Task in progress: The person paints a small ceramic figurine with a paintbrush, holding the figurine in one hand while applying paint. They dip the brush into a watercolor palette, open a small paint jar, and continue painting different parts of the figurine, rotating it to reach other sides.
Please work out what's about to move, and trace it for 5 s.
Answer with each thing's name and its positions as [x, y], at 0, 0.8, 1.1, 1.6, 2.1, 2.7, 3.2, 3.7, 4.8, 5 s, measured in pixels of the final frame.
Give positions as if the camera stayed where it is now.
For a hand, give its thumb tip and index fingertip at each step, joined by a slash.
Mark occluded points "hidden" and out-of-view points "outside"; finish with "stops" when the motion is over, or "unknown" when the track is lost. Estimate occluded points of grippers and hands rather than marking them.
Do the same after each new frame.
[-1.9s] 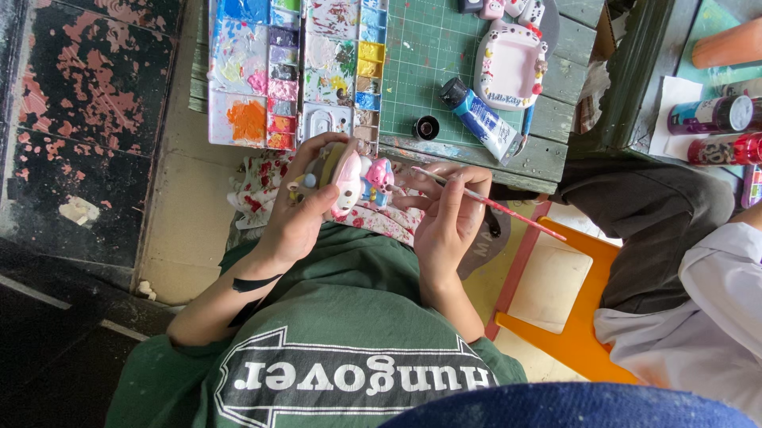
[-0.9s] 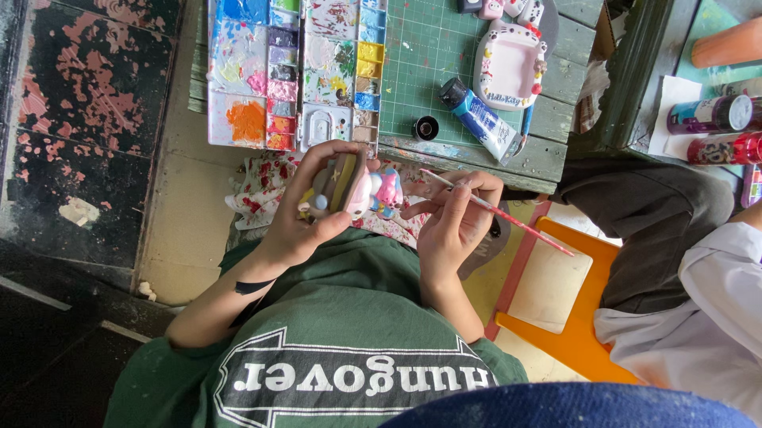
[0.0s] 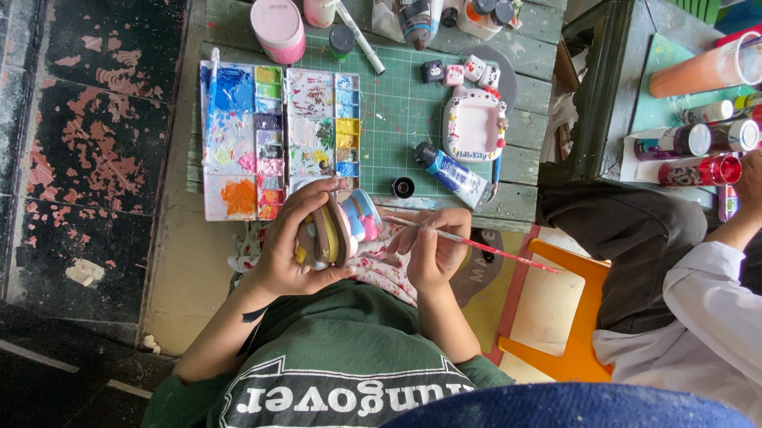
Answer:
painted ceramic figurine: [335, 231] [348, 192] [332, 178] [299, 158] [326, 167] [331, 177] stops
red-handled paintbrush: [472, 244] [485, 216] [503, 188] [505, 39] [470, 143] [477, 148] [477, 148] [476, 147] [473, 148] [469, 150]
left hand: [353, 275]/[325, 196] [361, 245]/[339, 153] [351, 218]/[317, 143] [292, 192]/[294, 126] [313, 194]/[340, 132] [324, 203]/[349, 139] [324, 207]/[348, 140] [324, 204]/[349, 140] stops
right hand: [429, 223]/[433, 220] [439, 201]/[444, 199] [475, 165]/[470, 160] [466, 47]/[455, 47] [422, 152]/[431, 149] [422, 159]/[433, 155] [424, 159]/[433, 156] [423, 157]/[430, 156] [427, 157]/[434, 156] [431, 153]/[436, 154]

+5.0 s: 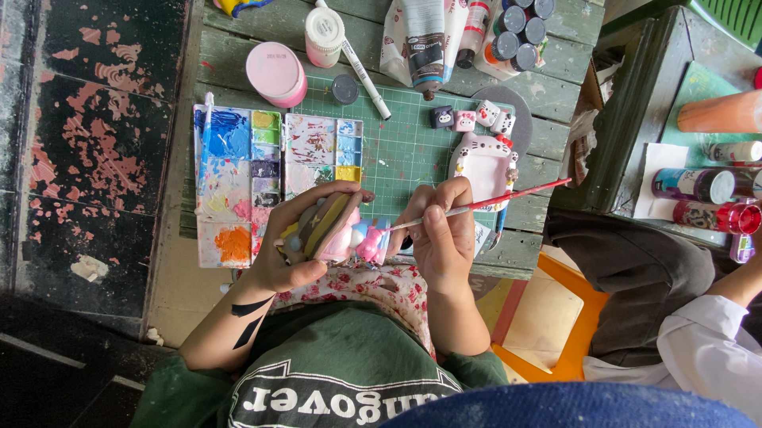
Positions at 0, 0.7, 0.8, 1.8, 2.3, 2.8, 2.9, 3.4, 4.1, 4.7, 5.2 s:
right hand: [434, 206]/[440, 205] [426, 216]/[433, 214] [425, 217]/[434, 214] [418, 219]/[429, 213] [419, 219]/[428, 214] [421, 217]/[432, 212] [423, 217]/[434, 212] [420, 224]/[432, 217] [418, 222]/[431, 215] [421, 217]/[433, 211] [428, 212]/[437, 207]

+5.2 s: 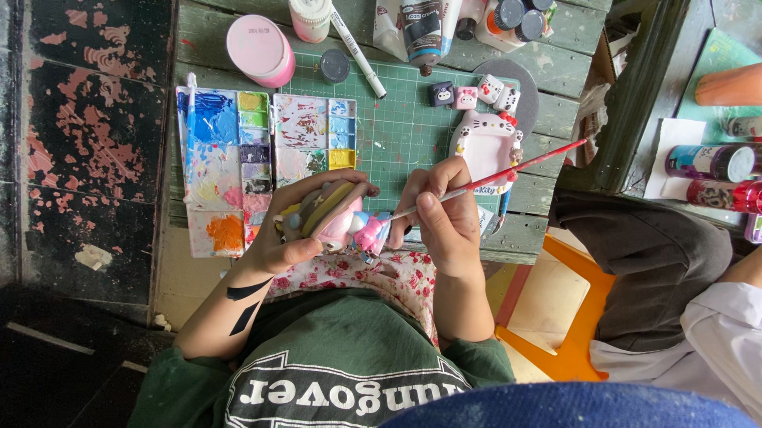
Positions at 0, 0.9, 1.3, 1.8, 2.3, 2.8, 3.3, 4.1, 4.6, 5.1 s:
painted ceramic figurine: [332, 218] [332, 216] [332, 217] [332, 215] [332, 216] [331, 223] [330, 220] [331, 221] [330, 216] [334, 174]
red-handled paintbrush: [483, 182] [491, 195] [489, 195] [488, 192] [524, 206] [498, 228] [496, 226] [498, 217] [508, 203] [516, 218]
left hand: [315, 245]/[359, 177] [319, 246]/[359, 175] [317, 245]/[359, 176] [318, 242]/[357, 175] [313, 241]/[358, 175] [296, 231]/[366, 185] [298, 228]/[362, 183] [300, 229]/[363, 179] [304, 229]/[361, 177] [327, 196]/[324, 135]
right hand: [426, 196]/[436, 190] [419, 208]/[434, 204] [421, 206]/[434, 203] [420, 205]/[432, 202] [471, 203]/[479, 201] [414, 233]/[432, 224] [406, 230]/[426, 224] [409, 222]/[427, 216] [455, 193]/[461, 192] [489, 190]/[492, 184]

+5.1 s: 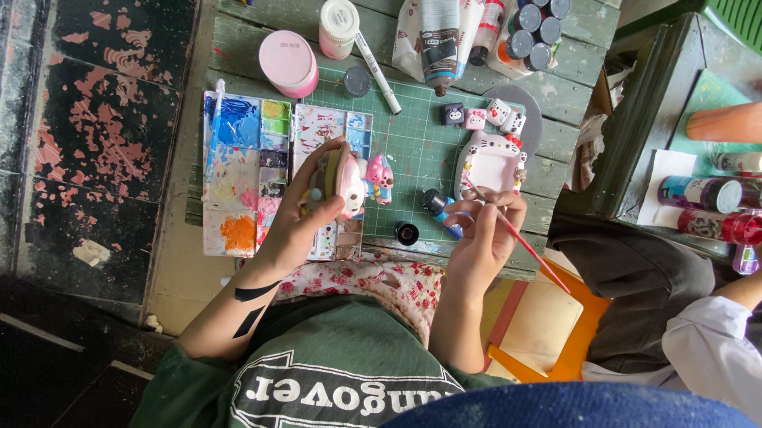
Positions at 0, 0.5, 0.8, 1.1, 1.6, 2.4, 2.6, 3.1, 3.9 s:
painted ceramic figurine: [345, 183] [353, 181] [353, 183] [350, 185] [325, 161] [308, 167] [309, 177] [285, 173] [227, 197]
red-handled paintbrush: [517, 235] [455, 249] [456, 246] [455, 245] [491, 229] [554, 221] [552, 218] [623, 68] outside
left hand: [338, 203]/[338, 146] [343, 192]/[342, 137] [360, 226]/[339, 141] [367, 227]/[339, 140] [340, 185]/[327, 135] [324, 205]/[301, 116] [332, 212]/[297, 126] [319, 204]/[256, 129] [247, 224]/[208, 158]
right hand: [492, 207]/[495, 202] [440, 216]/[427, 201] [436, 209]/[423, 196] [432, 210]/[420, 199] [464, 196]/[455, 188] [528, 196]/[533, 192] [537, 198]/[534, 192] [599, 46]/[590, 47] outside

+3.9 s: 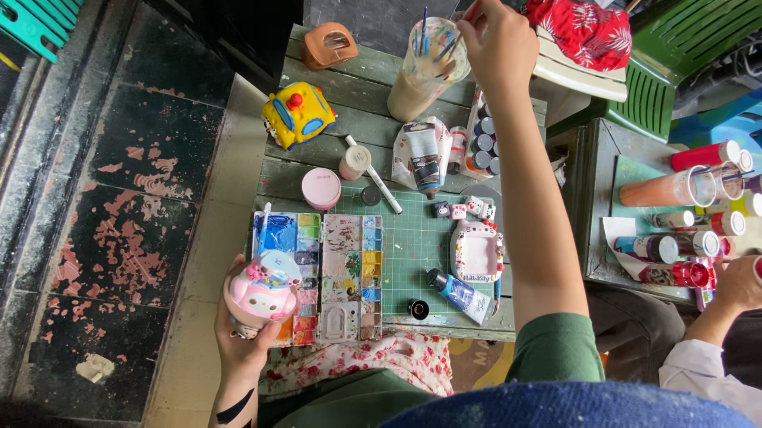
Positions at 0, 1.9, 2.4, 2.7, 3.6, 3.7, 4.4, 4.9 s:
painted ceramic figurine: [261, 295] [202, 324] [385, 268] [410, 259] stops
red-handled paintbrush: [457, 38] hidden [560, 97] [517, 176] [316, 179] [314, 181] [407, 229] [412, 231]
blue-handled paintbrush: [262, 233] [262, 233] [262, 233] [262, 233] [262, 233] [262, 233] [292, 278] [302, 283]
left hand: [277, 317]/[240, 262] [235, 331]/[165, 290] [375, 294]/[387, 235] [389, 282]/[417, 232] [348, 274]/[339, 250] [283, 247]/[268, 238] [300, 276]/[289, 271] [311, 281]/[300, 274]
right hand: [461, 25]/[471, 21] [522, 64]/[535, 60] [538, 84]/[534, 82] [528, 175]/[520, 172] [295, 191]/[308, 183] [297, 191]/[310, 184] [390, 225]/[391, 223] [394, 228]/[397, 227]

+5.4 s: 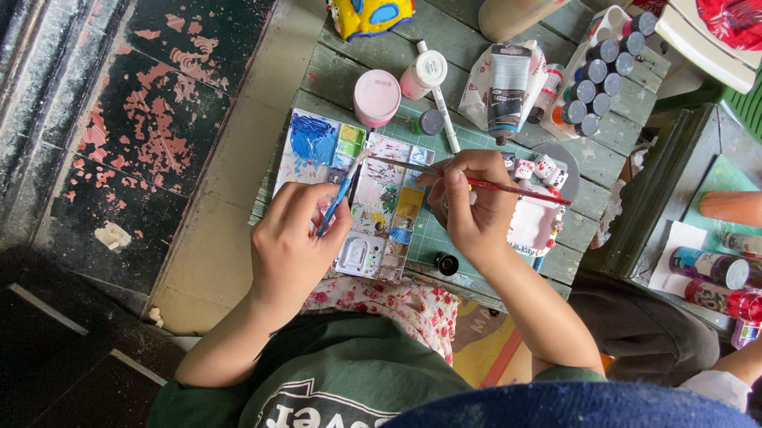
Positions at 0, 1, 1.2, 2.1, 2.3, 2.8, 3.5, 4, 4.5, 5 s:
red-handled paintbrush: [469, 180] [483, 164] [490, 167] [454, 49] [479, 61] [406, 94] [424, 110] [546, 130] [543, 154] [516, 90]
blue-handled paintbrush: [338, 199] [282, 162] [289, 159] stops
small white paint jar: [423, 76] [423, 76] [423, 76] [419, 77] [412, 106] [370, 174] [356, 186] [386, 206] [432, 74] [391, 85]
white jar lid: [431, 68] [431, 68] [431, 68] [436, 56] [443, 81] [394, 160] [392, 163] [475, 157] [496, 166] [461, 97]
left hand: [342, 202]/[330, 193] [282, 162]/[272, 161] [295, 160]/[280, 156] [402, 112]/[394, 45] [415, 139]/[411, 103] [358, 154]/[389, 176] [329, 155]/[377, 187] [379, 222]/[400, 211] [438, 93]/[428, 48] [404, 96]/[387, 56]
right hand: [453, 170]/[455, 167] [498, 150]/[482, 154] [506, 151]/[489, 158] [411, 54]/[447, 39] [425, 87]/[470, 73] [391, 154]/[408, 136] [369, 195]/[408, 156] [456, 179]/[520, 165] [509, 185]/[535, 154] [454, 112]/[494, 102]

